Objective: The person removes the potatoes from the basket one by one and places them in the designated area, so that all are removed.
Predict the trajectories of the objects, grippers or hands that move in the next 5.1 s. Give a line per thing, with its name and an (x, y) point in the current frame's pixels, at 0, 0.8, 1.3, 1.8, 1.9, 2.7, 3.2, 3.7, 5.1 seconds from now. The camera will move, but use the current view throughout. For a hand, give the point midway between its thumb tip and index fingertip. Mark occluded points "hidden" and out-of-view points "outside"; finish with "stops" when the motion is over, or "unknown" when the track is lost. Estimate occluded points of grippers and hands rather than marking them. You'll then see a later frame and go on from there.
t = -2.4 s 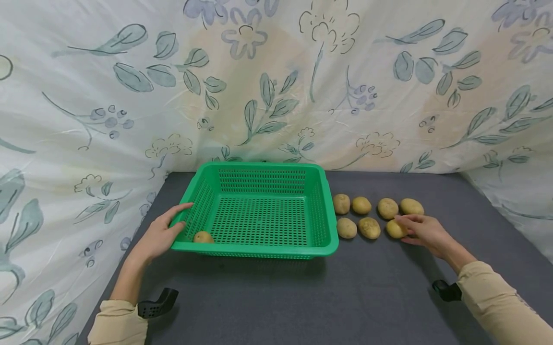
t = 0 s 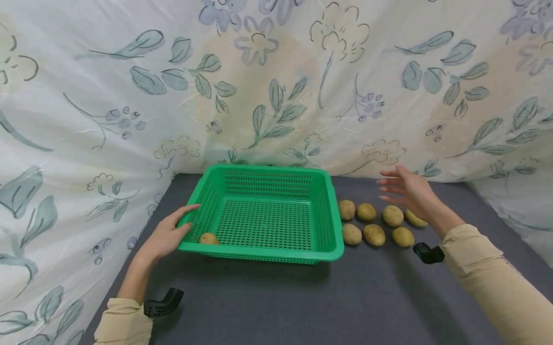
right hand: (390, 168) (351, 159) (335, 156) (320, 156) (316, 155) (292, 158) (282, 162) (273, 166) (244, 183)

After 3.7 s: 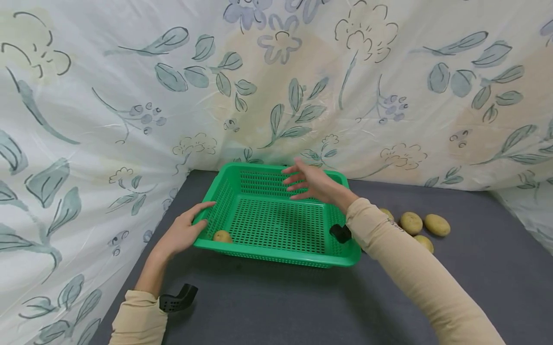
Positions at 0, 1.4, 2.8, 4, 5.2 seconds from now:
right hand: (290, 166) (261, 183) (233, 207) (216, 236) (223, 235)

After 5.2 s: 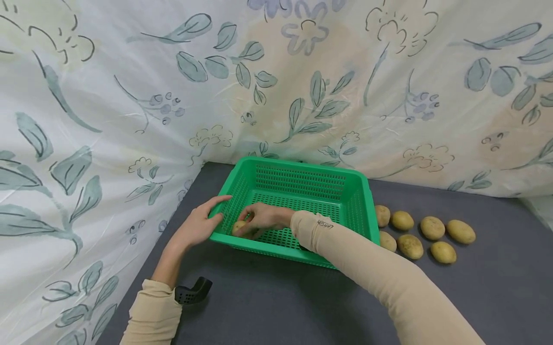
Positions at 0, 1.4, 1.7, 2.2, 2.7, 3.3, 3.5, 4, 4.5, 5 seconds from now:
yellow-brown potato: (242, 228) (262, 216) (266, 213) (275, 209) (293, 193) (318, 177) (326, 175) (352, 170) (384, 170) (401, 180)
right hand: (238, 231) (260, 214) (264, 210) (274, 204) (293, 189) (320, 172) (328, 169) (355, 164) (389, 164) (407, 176)

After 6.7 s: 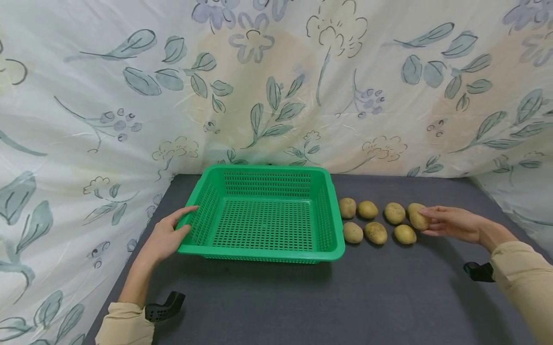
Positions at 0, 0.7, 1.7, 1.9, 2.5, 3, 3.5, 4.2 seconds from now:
yellow-brown potato: (419, 219) (428, 231) (430, 234) stops
left hand: (194, 214) (194, 215) (194, 215) (193, 216) (193, 216) (194, 216) (195, 217) (194, 188)
right hand: (423, 213) (429, 228) (432, 229) (433, 228) (436, 230) (441, 229) (459, 219) (453, 186)

